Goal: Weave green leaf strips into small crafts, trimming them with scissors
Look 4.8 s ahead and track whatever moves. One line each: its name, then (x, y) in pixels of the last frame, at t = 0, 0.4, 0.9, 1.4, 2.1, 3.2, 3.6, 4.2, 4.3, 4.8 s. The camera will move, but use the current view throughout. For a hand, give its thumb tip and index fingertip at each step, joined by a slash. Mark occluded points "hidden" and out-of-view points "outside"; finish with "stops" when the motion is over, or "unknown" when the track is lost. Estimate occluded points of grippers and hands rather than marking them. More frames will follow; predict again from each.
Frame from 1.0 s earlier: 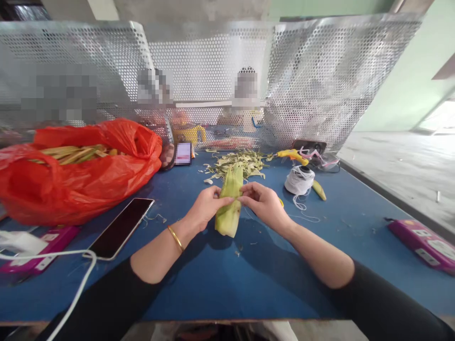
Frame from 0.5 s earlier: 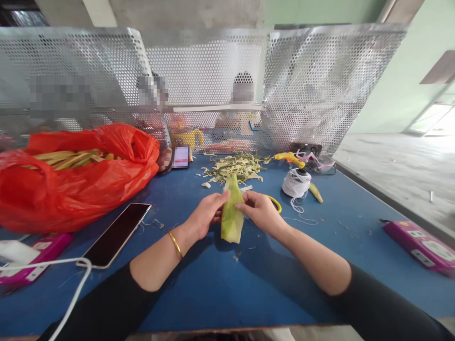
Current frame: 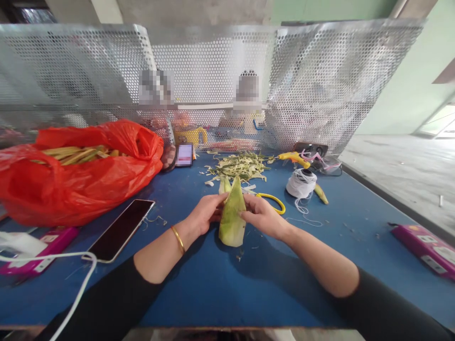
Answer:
green corn husk leaf: (232, 216) (230, 218) (242, 205) (248, 192) (244, 213) (243, 217) (243, 204) (252, 191) (245, 199) (238, 203)
pale cupped corn husk: (225, 186) (223, 184) (223, 187) (215, 201) (182, 202) stops
left hand: (234, 193)/(230, 202) (235, 193)/(230, 200) (226, 187)/(227, 192) (220, 185)/(216, 186) (249, 205)/(247, 203) (245, 207)/(248, 210) (235, 197)/(238, 200) (248, 207)/(232, 193) (246, 206)/(234, 195) (232, 195)/(230, 199)
right hand: (239, 216)/(233, 213) (239, 217)/(233, 216) (243, 196)/(249, 198) (253, 187)/(257, 188) (242, 197)/(247, 199) (250, 189)/(257, 196) (259, 185)/(255, 183) (259, 188)/(258, 200) (251, 191)/(256, 206) (237, 202)/(239, 207)

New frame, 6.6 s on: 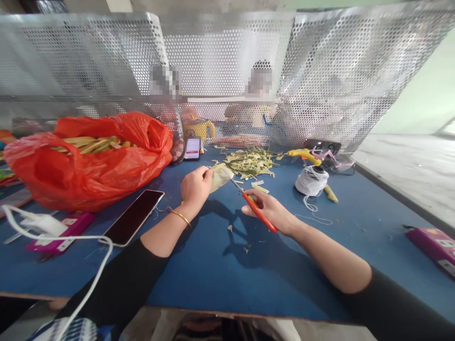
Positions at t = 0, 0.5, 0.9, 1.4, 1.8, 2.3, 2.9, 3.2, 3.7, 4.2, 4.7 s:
green corn husk leaf: (220, 177) (220, 178) (221, 180) (223, 182) (224, 181) (227, 183) (229, 189) (228, 186) (239, 200) (249, 212) (245, 226)
red and yellow scissors: (250, 201) (251, 202) (254, 203) (258, 204) (257, 203) (258, 201) (257, 201) (260, 196) (250, 190) stops
left hand: (210, 171)/(210, 177) (212, 172)/(212, 181) (218, 174)/(219, 182) (219, 174)/(220, 183) (217, 173)/(218, 181) (221, 175)/(221, 182) (223, 179)/(224, 186) (221, 179)/(223, 184) (242, 195)/(240, 190) (246, 194)/(245, 195) (249, 197)/(247, 201)
right hand: (237, 209)/(243, 200) (237, 203)/(242, 208) (240, 206)/(245, 204) (240, 204)/(249, 208) (240, 203)/(250, 209) (240, 202)/(251, 210) (238, 201)/(253, 212) (248, 196)/(257, 202) (249, 189)/(249, 193) (246, 196)/(254, 204) (246, 195)/(251, 199)

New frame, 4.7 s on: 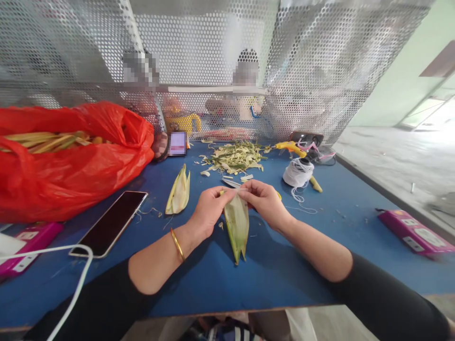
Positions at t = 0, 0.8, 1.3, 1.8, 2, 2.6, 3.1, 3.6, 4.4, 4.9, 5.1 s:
green corn husk leaf: (237, 223) (237, 228) (236, 230) (241, 224) (238, 224) (233, 221) (230, 219) (221, 208) (234, 227) (240, 225) (240, 227)
narrow green husk strip: hidden hidden hidden hidden hidden hidden hidden (249, 204) (246, 230) (251, 239) (251, 240)
left hand: (239, 192)/(237, 197) (236, 193)/(235, 204) (238, 194)/(236, 202) (241, 189)/(234, 203) (237, 188)/(232, 203) (230, 186)/(226, 201) (226, 185)/(222, 199) (217, 177)/(212, 191) (244, 191)/(235, 203) (239, 192)/(239, 200) (239, 192)/(239, 201)
right hand: (236, 191)/(241, 195) (235, 195)/(240, 198) (236, 195)/(242, 200) (236, 193)/(243, 196) (235, 194)/(242, 197) (231, 201)/(240, 202) (227, 207)/(235, 206) (240, 214)/(248, 214) (230, 202)/(239, 199) (238, 193)/(243, 195) (237, 193)/(243, 195)

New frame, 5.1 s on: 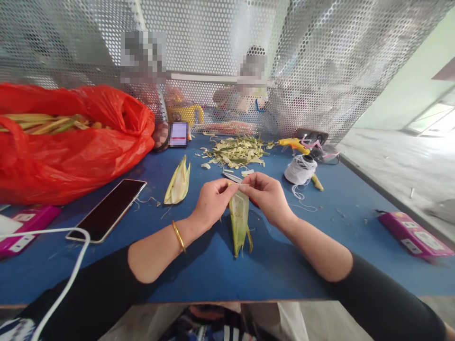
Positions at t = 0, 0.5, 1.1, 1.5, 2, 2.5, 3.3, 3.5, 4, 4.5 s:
green corn husk leaf: (239, 220) (237, 219) (235, 219) (230, 219) (230, 221) (231, 219) (212, 198) (215, 203) (219, 214) (236, 214)
narrow green husk strip: (249, 233) (248, 229) (247, 229) (245, 223) (246, 225) (246, 229) (243, 220) (245, 222) (248, 229) (248, 229)
wider green husk strip: hidden hidden hidden hidden hidden hidden (245, 211) (250, 217) (256, 221) (256, 221)
left hand: (240, 185)/(239, 194) (240, 186)/(238, 196) (237, 183)/(233, 197) (233, 182)/(226, 197) (230, 182)/(225, 196) (229, 180)/(223, 195) (211, 167)/(212, 177) (219, 170)/(219, 180) (246, 188)/(232, 190) (247, 186)/(237, 188)
right hand: (238, 186)/(243, 188) (239, 186)/(244, 191) (236, 187)/(244, 194) (233, 192)/(240, 193) (233, 198)/(237, 199) (237, 199)/(234, 205) (233, 197)/(244, 203) (235, 195)/(241, 196) (224, 199)/(236, 196) (236, 190)/(247, 199)

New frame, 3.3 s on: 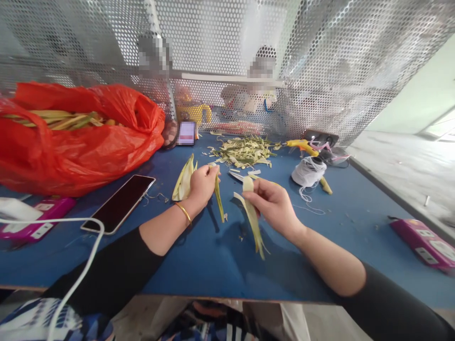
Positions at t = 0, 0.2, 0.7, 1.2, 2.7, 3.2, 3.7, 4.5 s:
green corn husk leaf: (219, 197) (222, 202) (226, 213) (243, 213) (239, 213) (248, 208) (246, 212) (244, 216)
narrow green husk strip: (250, 220) (251, 222) (255, 229) stops
wider green husk strip: (252, 210) (256, 218) (261, 221) stops
left hand: (218, 166)/(219, 176) (226, 169)/(226, 179) (253, 188)/(240, 189) (255, 186)/(244, 187) (246, 186)/(241, 191) (248, 182)/(241, 187) (250, 184)/(246, 189) (245, 186)/(245, 194)
right hand: (241, 197)/(252, 202) (242, 195)/(248, 196) (232, 198)/(243, 195) (243, 189)/(254, 199) (244, 193)/(249, 194) (247, 186)/(251, 192) (245, 188)/(253, 197) (248, 187)/(250, 190)

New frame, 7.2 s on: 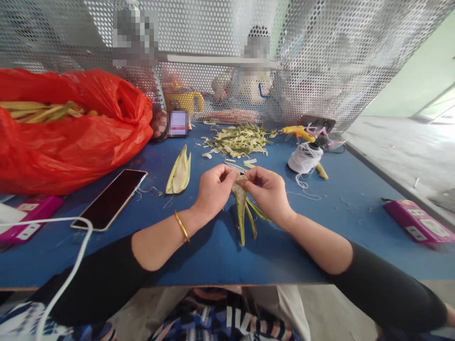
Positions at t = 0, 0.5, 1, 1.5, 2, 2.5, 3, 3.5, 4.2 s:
green corn husk leaf: (240, 207) (237, 204) (240, 205) (240, 201) (237, 196) (241, 192) (240, 189) (238, 182) (234, 178)
left hand: (237, 172)/(235, 180) (235, 170)/(235, 177) (235, 169)/(235, 177) (233, 167)/(233, 175) (237, 165)/(233, 172) (252, 175)/(243, 182) (246, 174)/(239, 181) (245, 170)/(239, 179) (236, 167)/(232, 175)

